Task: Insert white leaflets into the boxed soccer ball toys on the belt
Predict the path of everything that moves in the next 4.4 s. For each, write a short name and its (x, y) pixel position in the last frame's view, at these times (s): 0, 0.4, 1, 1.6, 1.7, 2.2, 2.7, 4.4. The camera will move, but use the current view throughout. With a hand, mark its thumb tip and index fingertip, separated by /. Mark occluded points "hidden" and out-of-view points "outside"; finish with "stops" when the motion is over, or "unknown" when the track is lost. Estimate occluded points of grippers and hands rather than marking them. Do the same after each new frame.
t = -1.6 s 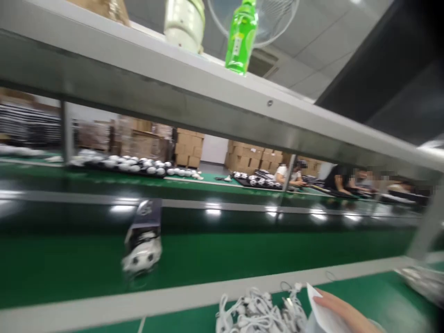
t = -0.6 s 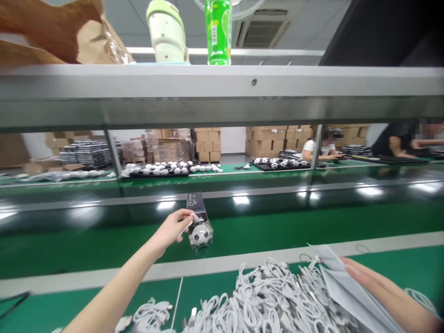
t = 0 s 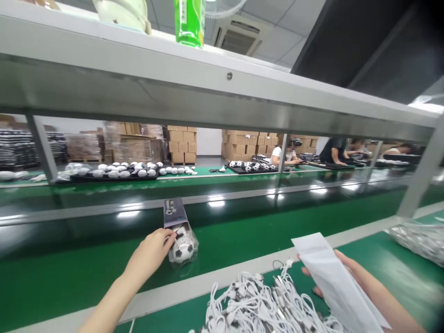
stack of white leaflets: (336, 282) (334, 283) (195, 206) (175, 225) (175, 225) (176, 224) (179, 223) (186, 227)
single white leaflet: hidden hidden hidden (183, 214) (189, 215) (217, 229) (230, 225) hidden
boxed soccer ball toy: (179, 231) (179, 231) (178, 244) (204, 233) (207, 232) (218, 226) (227, 225) hidden
coiled white cable: (178, 231) (185, 231) (197, 231) (209, 232) (209, 232) hidden hidden hidden
coiled white cable: hidden hidden hidden (155, 240) (155, 239) (156, 238) (158, 238) (166, 239)
left hand: (174, 235)/(174, 238) (179, 232)/(181, 232) (181, 228)/(190, 237) (168, 232)/(169, 238) (167, 233)/(169, 236) (166, 233)/(169, 234) (169, 233)/(172, 233) (177, 235)/(181, 235)
right hand: (330, 256)/(309, 254) (327, 260)/(308, 260) (201, 187)/(184, 197) (211, 204)/(216, 205) (213, 216)/(219, 217) (227, 219)/(228, 215) (239, 235)/(238, 222) unknown

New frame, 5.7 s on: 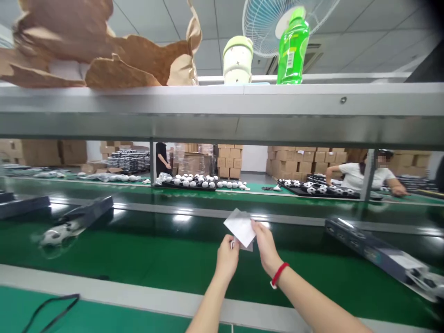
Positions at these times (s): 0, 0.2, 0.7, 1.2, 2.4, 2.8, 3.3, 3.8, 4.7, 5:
stack of white leaflets: (241, 228) (243, 237) (247, 241) (258, 246) (251, 257) (256, 257) (255, 263) (255, 261) (254, 260) (260, 262)
coiled white cable: (232, 244) (233, 248) (236, 251) (247, 260) (234, 260) (228, 243) (226, 239) (228, 241) (236, 250) (225, 233)
left hand: (239, 240)/(239, 242) (241, 246)/(241, 242) (246, 247)/(245, 251) (263, 259)/(259, 261) (234, 238)/(239, 243) (228, 243)/(226, 234) (225, 246)/(227, 240) (225, 249)/(227, 243) (236, 254)/(238, 247) (223, 235)/(225, 235)
right hand: (252, 222)/(250, 229) (252, 235)/(251, 247) (258, 237)/(256, 247) (267, 237)/(263, 242) (256, 240)/(253, 251) (262, 242)/(258, 250) (259, 245)/(258, 254) (259, 244)/(258, 251) (256, 245)/(257, 253) (261, 244)/(262, 253)

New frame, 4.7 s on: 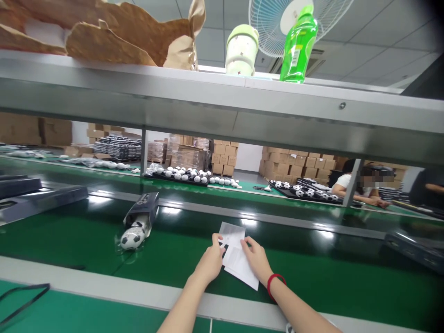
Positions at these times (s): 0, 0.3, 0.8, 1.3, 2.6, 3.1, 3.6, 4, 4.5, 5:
stack of white leaflets: (238, 256) (244, 258) (243, 260) (241, 257) hidden (247, 240) (273, 251) (295, 261) (285, 266) (277, 279)
single white leaflet: hidden hidden hidden hidden (169, 233) (234, 240) stops
boxed soccer ball toy: (140, 220) (140, 220) (140, 220) (140, 220) (174, 233) (193, 230) (223, 237) stops
coiled white cable: (222, 245) (212, 228) (159, 217) hidden hidden hidden hidden hidden hidden hidden
left hand: (221, 249)/(224, 242) (210, 230)/(213, 230) (159, 215)/(158, 214) (163, 226)/(164, 227) (172, 222)/(176, 219) (187, 218)/(192, 217) outside outside outside outside
right hand: (242, 241)/(242, 249) (247, 241)/(247, 249) (244, 244)/(246, 252) (245, 241)/(244, 245) (203, 235)/(204, 241) (233, 226)/(243, 230) unknown

